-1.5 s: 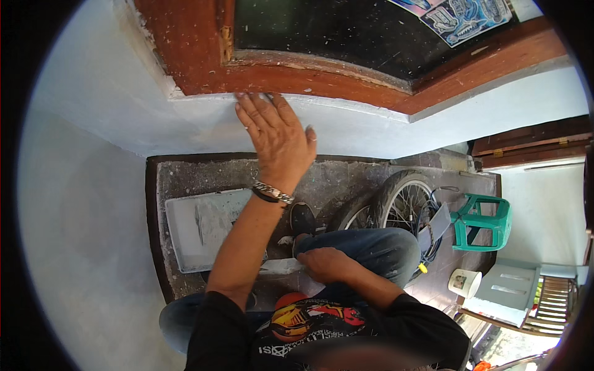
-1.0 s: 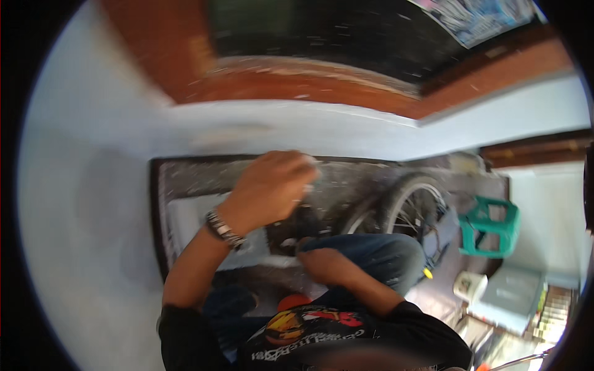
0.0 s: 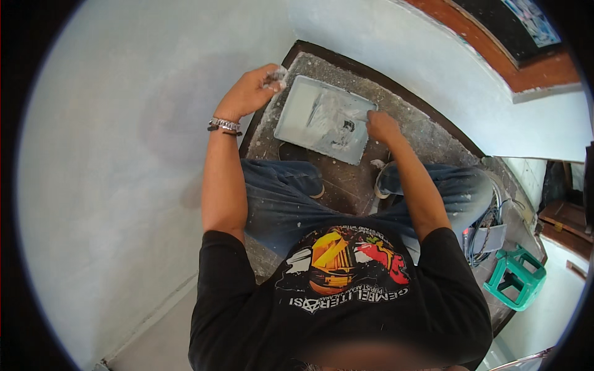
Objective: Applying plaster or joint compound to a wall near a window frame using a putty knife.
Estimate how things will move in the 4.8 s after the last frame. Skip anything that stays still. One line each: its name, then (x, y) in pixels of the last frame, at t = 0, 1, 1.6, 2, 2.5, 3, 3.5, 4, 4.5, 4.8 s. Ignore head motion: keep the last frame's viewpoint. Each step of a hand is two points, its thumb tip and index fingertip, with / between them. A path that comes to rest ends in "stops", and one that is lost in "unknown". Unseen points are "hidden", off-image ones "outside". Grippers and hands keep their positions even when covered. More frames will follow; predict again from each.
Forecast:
paint-covered flat brush: (347, 111) (320, 127) (341, 140) (352, 144) (370, 65) (389, 44) (380, 42) (384, 50) (376, 47) (375, 16)
left hand: (284, 83)/(283, 68) (273, 83)/(266, 60) (280, 80)/(274, 57) (276, 85)/(270, 63) (275, 85)/(269, 63) (278, 88)/(271, 66) (289, 91)/(284, 66) (296, 91)/(293, 64) (290, 95)/(287, 70) (289, 98)/(285, 74)
right hand: (370, 123)/(372, 118) (332, 140)/(332, 137) (352, 146)/(352, 152) (352, 150)/(355, 152) (375, 84)/(368, 86) (380, 62)/(383, 60) (371, 55)/(380, 54) (371, 62)/(377, 61) (369, 63)/(373, 63) (372, 37)/(364, 38)

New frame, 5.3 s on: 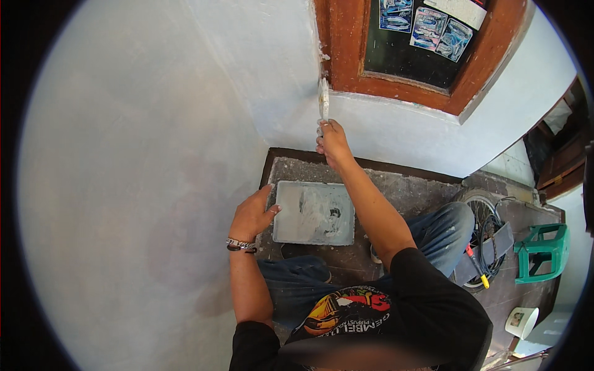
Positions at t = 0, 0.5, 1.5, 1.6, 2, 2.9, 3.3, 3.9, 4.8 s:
paint-covered flat brush: (324, 102) (322, 94) (322, 39) (321, 32) outside hidden hidden hidden hidden
right hand: (322, 120)/(320, 126) (321, 109)/(319, 116) (325, 50)/(326, 59) (326, 40)/(326, 50) (328, 7)/(324, 16) unknown

